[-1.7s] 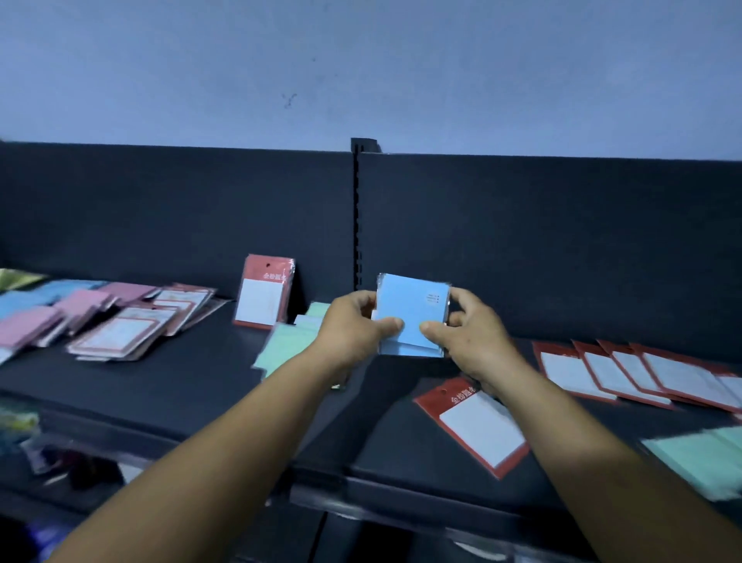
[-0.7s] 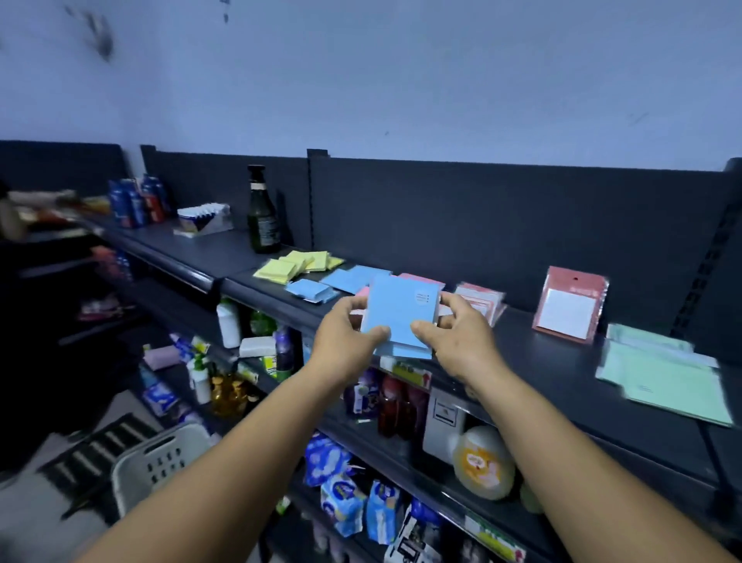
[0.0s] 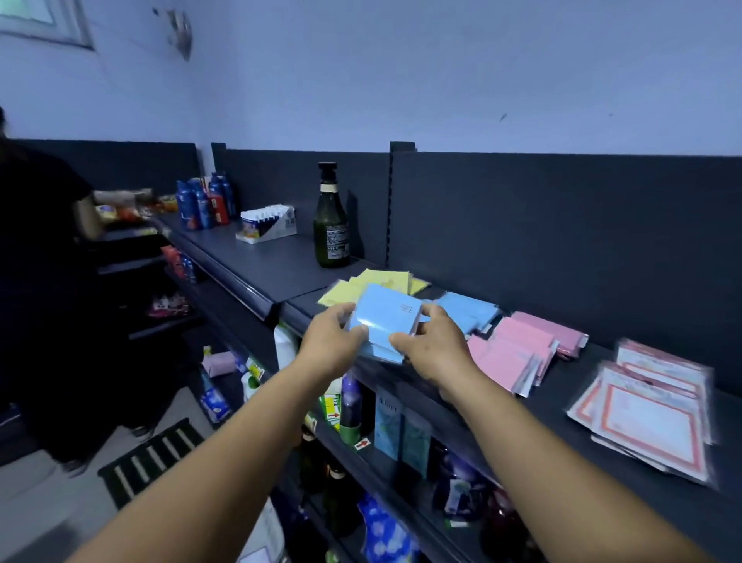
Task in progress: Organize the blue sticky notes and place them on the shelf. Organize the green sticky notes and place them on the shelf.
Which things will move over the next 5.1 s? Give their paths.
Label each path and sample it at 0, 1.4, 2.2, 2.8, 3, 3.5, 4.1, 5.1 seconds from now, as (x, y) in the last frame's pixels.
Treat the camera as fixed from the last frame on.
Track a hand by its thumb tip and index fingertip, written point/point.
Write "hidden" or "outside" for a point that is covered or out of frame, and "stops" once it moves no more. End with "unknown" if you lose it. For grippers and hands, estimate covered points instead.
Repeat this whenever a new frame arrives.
stack of blue sticky notes: (385, 322) (401, 319) (434, 333) hidden hidden hidden hidden hidden
left hand: (361, 328)/(366, 307) (416, 313)/(418, 277) outside unknown
right hand: (391, 335)/(409, 308) (424, 325)/(464, 306) outside unknown

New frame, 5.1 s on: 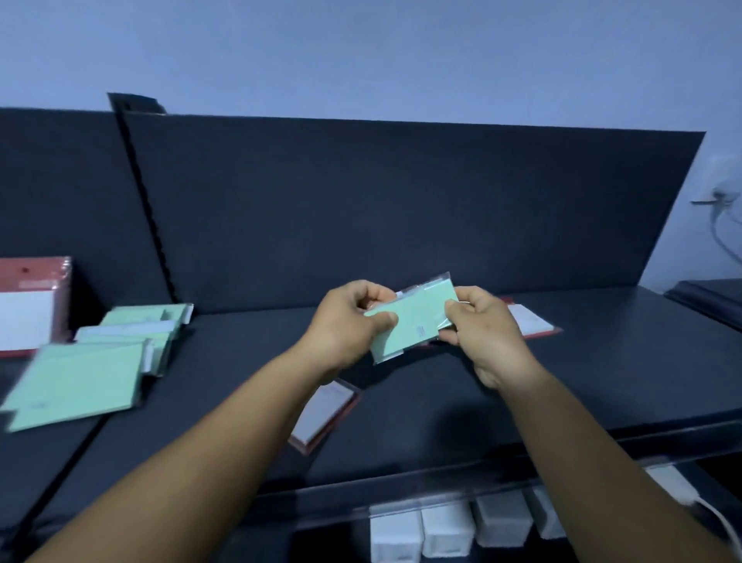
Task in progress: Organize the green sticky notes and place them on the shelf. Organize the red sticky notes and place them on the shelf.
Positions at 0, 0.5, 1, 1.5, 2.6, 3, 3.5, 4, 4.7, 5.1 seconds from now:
stack of small green sticky notes: (414, 318) (218, 335) (71, 400) (70, 413) (39, 433) stops
red sticky note pack: (322, 412) (322, 412) (322, 412) (322, 412) (326, 395) (380, 351) (465, 294) (472, 306) (483, 304) (452, 278)
pair of red sticky note packs: (530, 320) (530, 320) (530, 320) (530, 320) (530, 320) (530, 320) (520, 315) (510, 311) (524, 314) (508, 268)
left hand: (393, 319)/(396, 308) (202, 319)/(186, 306) (27, 385)/(32, 357) (37, 383)/(50, 337) (334, 416)/(330, 367) (377, 373)/(343, 304) (462, 303)/(445, 294) (458, 300)/(448, 300) (485, 303)/(462, 296) (454, 284)/(448, 281)
right hand: (449, 306)/(435, 298) (252, 319)/(238, 315) (63, 402)/(99, 398) (55, 406)/(122, 355) (326, 404)/(351, 337) (395, 341)/(385, 335) (500, 298)/(486, 290) (499, 315)/(536, 296) (528, 304)/(523, 290) (525, 256)/(517, 248)

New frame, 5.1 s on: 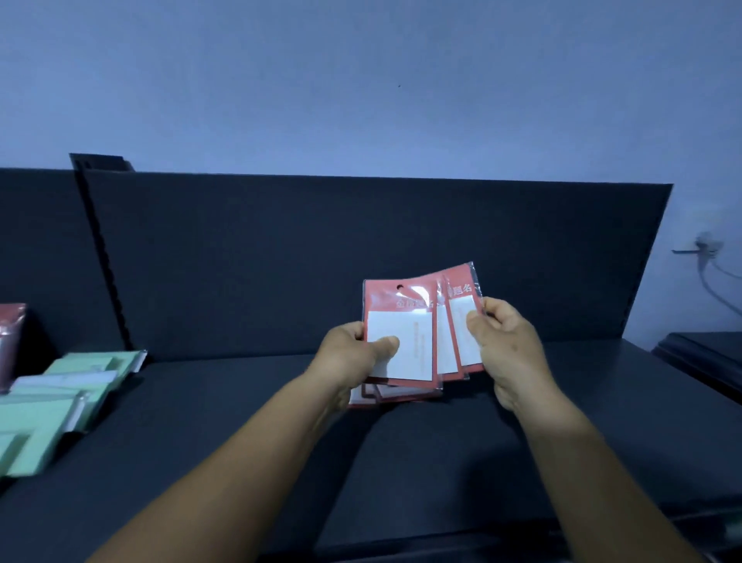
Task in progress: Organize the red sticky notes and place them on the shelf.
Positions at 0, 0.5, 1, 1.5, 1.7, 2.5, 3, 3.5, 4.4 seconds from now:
red sticky note pack: (400, 333) (187, 337) outside outside outside outside outside stops
pair of red sticky note packs: (456, 325) (259, 324) outside outside outside outside outside stops
pair of red sticky note packs: (400, 392) (400, 392) (400, 392) (400, 392) (400, 392) (400, 392) (400, 392) (400, 392) (378, 370)
left hand: (397, 341)/(393, 338) (159, 351)/(162, 343) outside outside outside outside outside (102, 430)/(122, 361) (360, 385)/(324, 357)
right hand: (469, 314)/(461, 305) (258, 315)/(249, 305) outside outside outside outside outside (139, 433)/(194, 371) (365, 374)/(413, 345)

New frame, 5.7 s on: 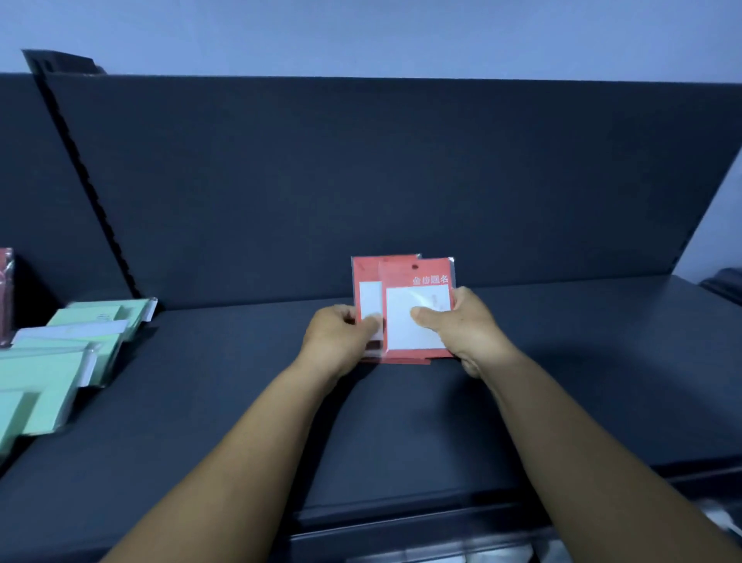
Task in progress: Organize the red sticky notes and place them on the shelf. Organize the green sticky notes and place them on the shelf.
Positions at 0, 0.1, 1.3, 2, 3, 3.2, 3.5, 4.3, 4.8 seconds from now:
stack of small green sticky notes: (9, 418) (9, 418) (9, 418) (9, 418) (9, 418) (9, 418) (9, 418) outside (6, 426)
pair of red sticky note packs: (408, 306) (398, 292) (312, 250) (84, 265) outside outside outside outside outside
red sticky note pack: (394, 359) (394, 359) (410, 267) (167, 256) outside outside outside stops
left hand: (380, 318)/(377, 325) (382, 311)/(375, 311) (308, 271)/(298, 264) (113, 292)/(109, 277) outside outside outside outside outside
right hand: (400, 314)/(415, 303) (405, 296)/(415, 286) (432, 264)/(429, 265) (208, 255)/(203, 254) outside outside outside outside (46, 412)/(79, 348)

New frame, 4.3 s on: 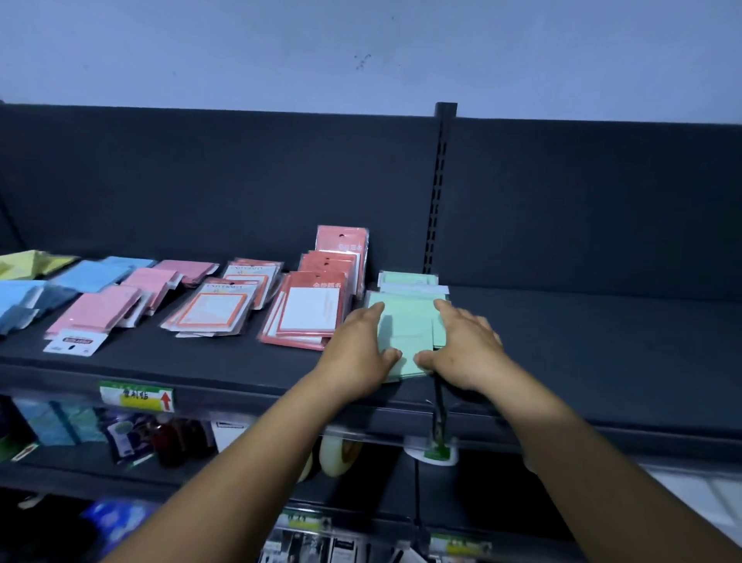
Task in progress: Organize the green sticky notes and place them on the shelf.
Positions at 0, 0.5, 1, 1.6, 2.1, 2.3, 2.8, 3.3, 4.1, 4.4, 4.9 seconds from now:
stack of small green sticky notes: (403, 354) (417, 338) (416, 379) stops
wide green sticky note packs: (406, 318) (416, 306) (417, 309) (423, 310) (427, 318) (428, 318) (425, 314) (420, 310) (418, 307) (414, 297) (391, 264)
green sticky note pack with white header: (413, 290) (413, 290) (419, 287) (415, 287) (432, 291) (432, 291) (431, 283) (434, 281) (460, 296) (461, 300) (473, 295)
bunch of green sticky note packs: (408, 279) (408, 279) (408, 279) (411, 270) (427, 273) (427, 274) (421, 268) (429, 269) (444, 271) (445, 271) (458, 276)
left hand: (399, 347)/(379, 294) (429, 345)/(386, 291) (420, 305)/(376, 271) (416, 311)/(406, 284) (422, 312)/(393, 255) (423, 311)/(391, 254) (420, 312)/(397, 251) (413, 307)/(391, 289) (408, 297)/(399, 285) (401, 288)/(394, 276) (377, 263)/(367, 252)
right hand: (411, 352)/(436, 294) (441, 335)/(440, 299) (424, 308)/(433, 284) (423, 269)/(428, 275) (448, 285)/(434, 281) (449, 275)/(445, 256) (452, 271)/(442, 272) (442, 294)/(442, 266) (455, 304)/(454, 281) (461, 298)/(459, 281) (487, 292)/(486, 275)

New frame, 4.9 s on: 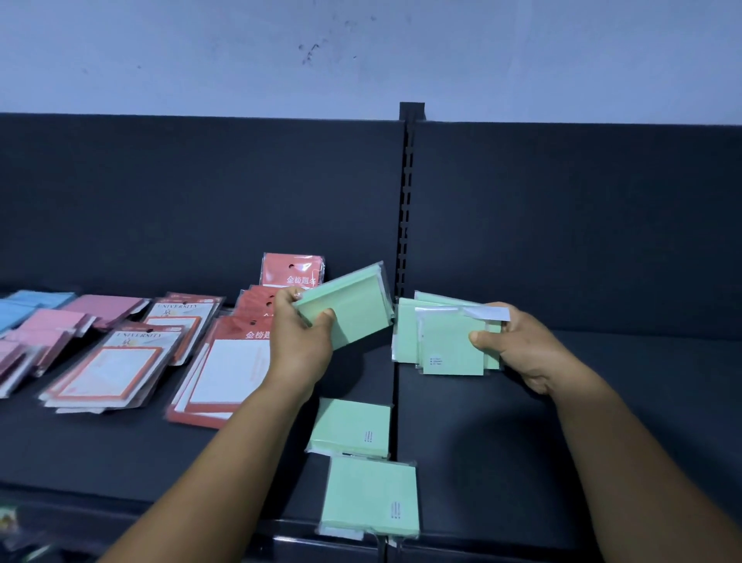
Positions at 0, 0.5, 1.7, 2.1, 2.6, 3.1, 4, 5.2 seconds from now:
wide green sticky note packs: (345, 306) (369, 307) (380, 317) (383, 321) (382, 334) (380, 338) (376, 349) (373, 294)
green sticky note pack with white header: (451, 341) (418, 356) (399, 374) (406, 412) (406, 412) (415, 427) (414, 314) (376, 324)
bunch of green sticky note packs: (431, 319) (385, 337) (378, 345) (379, 354) (378, 364) (379, 390) stops
left hand: (326, 307)/(312, 293) (350, 317)/(363, 315) (372, 315)/(366, 321) (361, 324)/(369, 328) (363, 308)/(366, 328) (351, 328)/(359, 322) (348, 326)/(360, 319) (341, 325)/(338, 322)
right hand: (467, 338)/(466, 316) (435, 351)/(430, 327) (419, 380)/(412, 360) (421, 335)/(420, 325) (407, 348)/(400, 333) (438, 427)/(423, 383) (448, 295)/(431, 298) (399, 333)/(402, 325)

